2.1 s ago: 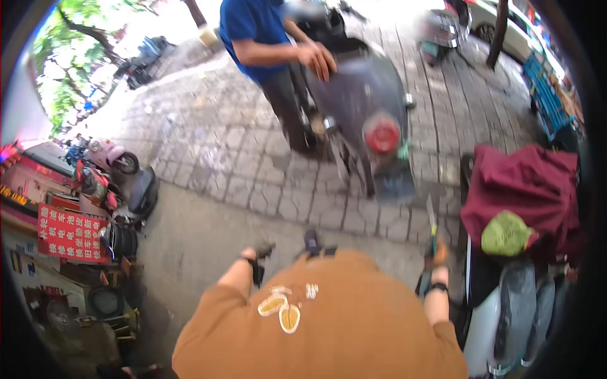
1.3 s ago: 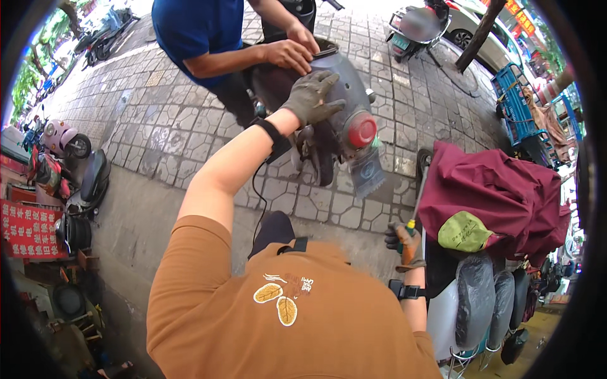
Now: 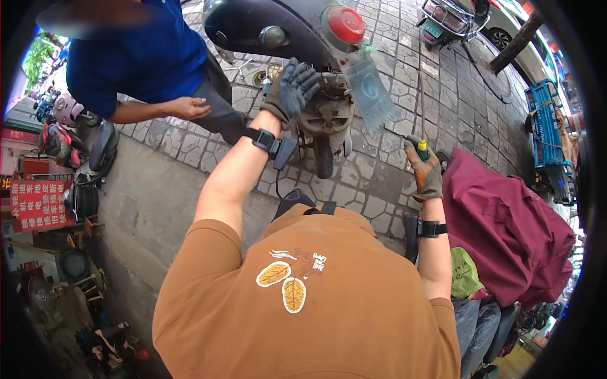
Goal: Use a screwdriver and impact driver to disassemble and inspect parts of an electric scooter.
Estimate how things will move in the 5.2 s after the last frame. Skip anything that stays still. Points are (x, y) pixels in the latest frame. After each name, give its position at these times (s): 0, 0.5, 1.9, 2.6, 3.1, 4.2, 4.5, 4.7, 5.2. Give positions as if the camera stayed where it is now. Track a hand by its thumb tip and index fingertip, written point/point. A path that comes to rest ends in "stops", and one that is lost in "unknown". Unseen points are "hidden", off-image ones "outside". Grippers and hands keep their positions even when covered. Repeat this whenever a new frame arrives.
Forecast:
screwdriver with yellow-green handle: (422, 145) (424, 148) (392, 91) (369, 49) (364, 48) (364, 51) (364, 55) stops
gray scooter body shell with red taillight and mudflap: (299, 27) (294, 22) (316, 38) (321, 43) (319, 44) (327, 55) (332, 53) (331, 49) (330, 45)
left hand: (288, 63)/(305, 65) (323, 89)/(336, 94) (349, 115)/(341, 117) (348, 115)/(341, 119) (346, 119)/(338, 121) (346, 118)/(337, 123) (344, 115)/(334, 120) (343, 115)/(335, 118) (345, 113)/(339, 115)
right hand: (410, 148)/(412, 141) (415, 151)/(411, 155) (382, 98)/(379, 99) (357, 55)/(362, 57) (354, 55)/(357, 58) (355, 60)/(358, 59) (357, 64)/(360, 63) stops

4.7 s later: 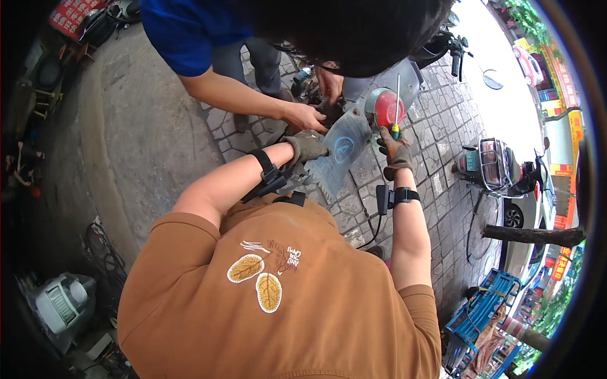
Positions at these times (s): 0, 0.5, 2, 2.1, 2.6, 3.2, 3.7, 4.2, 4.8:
gray scooter body shell with red taillight and mudflap: (377, 97) (380, 93) (384, 91) (385, 90) (391, 90) (388, 93) (383, 89) (375, 86) (378, 86)
right hand: (382, 130)/(387, 128) (385, 130)/(389, 128) (387, 120)/(393, 126) (384, 119)/(389, 126) (387, 122)/(391, 127) (392, 115)/(392, 126) (386, 116)/(387, 121) (384, 115)/(386, 119) (380, 116)/(380, 120)

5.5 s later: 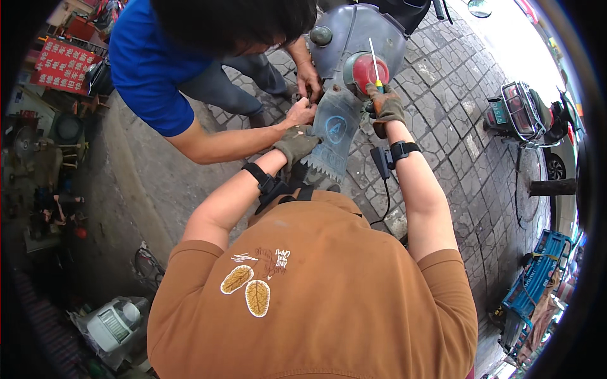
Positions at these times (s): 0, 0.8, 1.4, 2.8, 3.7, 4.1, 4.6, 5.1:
screwdriver with yellow-green handle: (378, 82) (378, 82) (380, 83) (378, 125) (391, 84) (370, 71) (308, 96) (365, 218)
gray scooter body shell with red taillight and mudflap: (358, 54) (360, 55) (356, 55) (338, 56) (319, 25) (286, 23) (232, 16) (187, 46)
left hand: (320, 140)/(316, 137) (321, 140)/(316, 137) (321, 137)/(315, 137) (331, 137)/(326, 134) (335, 123)/(330, 127) (280, 122)/(290, 124) (239, 120)/(243, 121) (237, 143)/(238, 141)
right hand: (369, 85)/(375, 88) (369, 83)/(374, 87) (370, 84)/(374, 87) (369, 118)/(365, 121) (380, 79)/(382, 88) (356, 75)/(356, 64) (294, 94)/(296, 100) (357, 218)/(358, 220)

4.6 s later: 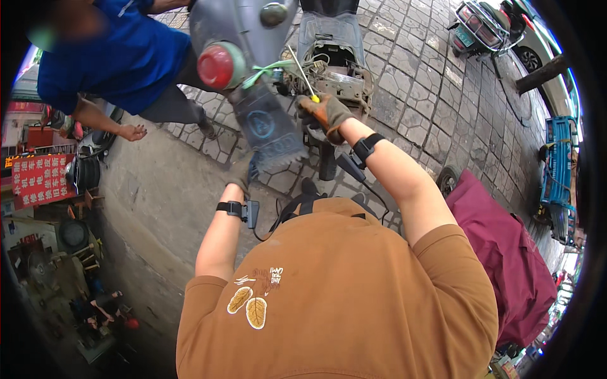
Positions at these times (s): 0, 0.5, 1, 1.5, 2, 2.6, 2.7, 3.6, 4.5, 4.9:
screwdriver with yellow-green handle: (314, 98) (405, 181) (412, 225) (415, 215) (381, 162) (373, 156) (374, 156) (374, 146) (367, 138) (359, 126)
gray scooter body shell with red taillight and mudflap: (239, 40) (107, 242) stops
left hand: (251, 150)/(254, 150) (262, 172)/(260, 170) (315, 150)/(300, 142) (318, 131)/(312, 116) (329, 149)/(324, 138) (325, 134)/(316, 135) (325, 134)/(317, 135) (288, 145)/(285, 146) (280, 201)/(280, 202) (286, 206)/(281, 204)
right hand: (301, 101)/(303, 106) (399, 185)/(400, 187) (407, 228)/(409, 227) (410, 220)/(411, 219) (380, 168)/(384, 166) (375, 161)/(380, 159) (376, 161)/(381, 160) (380, 152)/(384, 147) (368, 139)/(368, 137) (357, 125)/(357, 123)

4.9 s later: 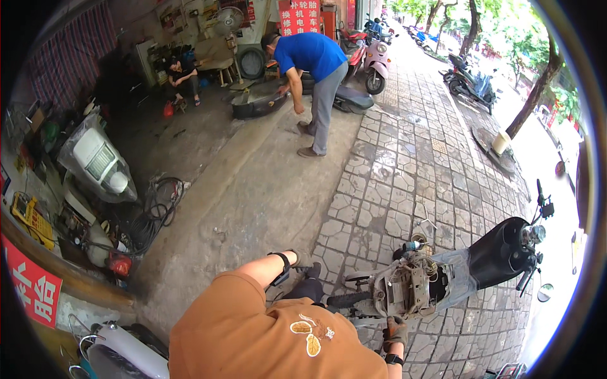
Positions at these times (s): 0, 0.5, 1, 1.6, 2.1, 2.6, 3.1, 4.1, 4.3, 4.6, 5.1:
screwdriver with yellow-green handle: (388, 322) hidden hidden hidden hidden hidden (403, 316) (385, 339) (395, 349) (386, 348) (386, 337)
left hand: (308, 270)/(308, 267) (297, 272)/(291, 273) (309, 274)/(303, 273) (307, 277)/(303, 275) (312, 277)/(309, 273) (303, 268)/(299, 264) (302, 268)/(298, 269) (294, 266)/(291, 267) (294, 264)/(292, 266) (291, 260)/(287, 261) (297, 250)/(294, 252)
right hand: (389, 319)/(389, 320) (394, 315)/(396, 316) (404, 301)/(404, 301) (402, 304)/(404, 308) (392, 311)/(395, 315) (394, 311)/(396, 312) (399, 320)/(403, 319) (384, 344)/(387, 342) (395, 352)/(395, 351) (383, 348)/(377, 352) (377, 338)/(377, 345)

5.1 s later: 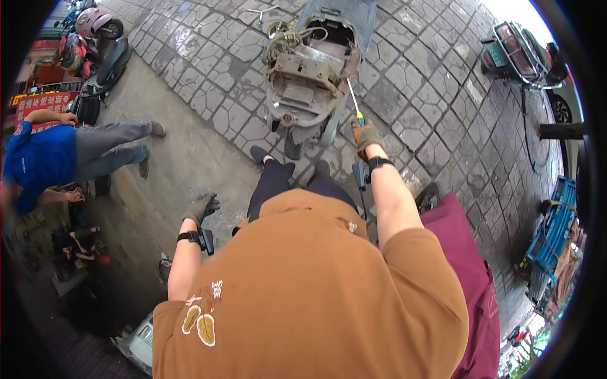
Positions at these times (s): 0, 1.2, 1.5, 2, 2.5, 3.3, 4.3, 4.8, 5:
screwdriver with yellow-green handle: (358, 115) (355, 125) (342, 110) (354, 125) (354, 132) (343, 117) (328, 104) (289, 103) (302, 126)
left hand: (212, 192)/(215, 194) (223, 189)/(226, 190) (226, 193)/(228, 194) (229, 204)/(233, 205) (232, 203)/(235, 204) (233, 196)/(237, 197) (238, 196)/(241, 197) (241, 204)/(245, 203) (240, 210)/(245, 210)
right hand: (353, 126)/(364, 127) (358, 134)/(366, 131) (341, 120)/(349, 117) (355, 138)/(361, 130) (353, 139)/(365, 132) (347, 123)/(351, 115) (331, 106)/(336, 99) (291, 100)/(297, 93) (306, 115)/(309, 110)

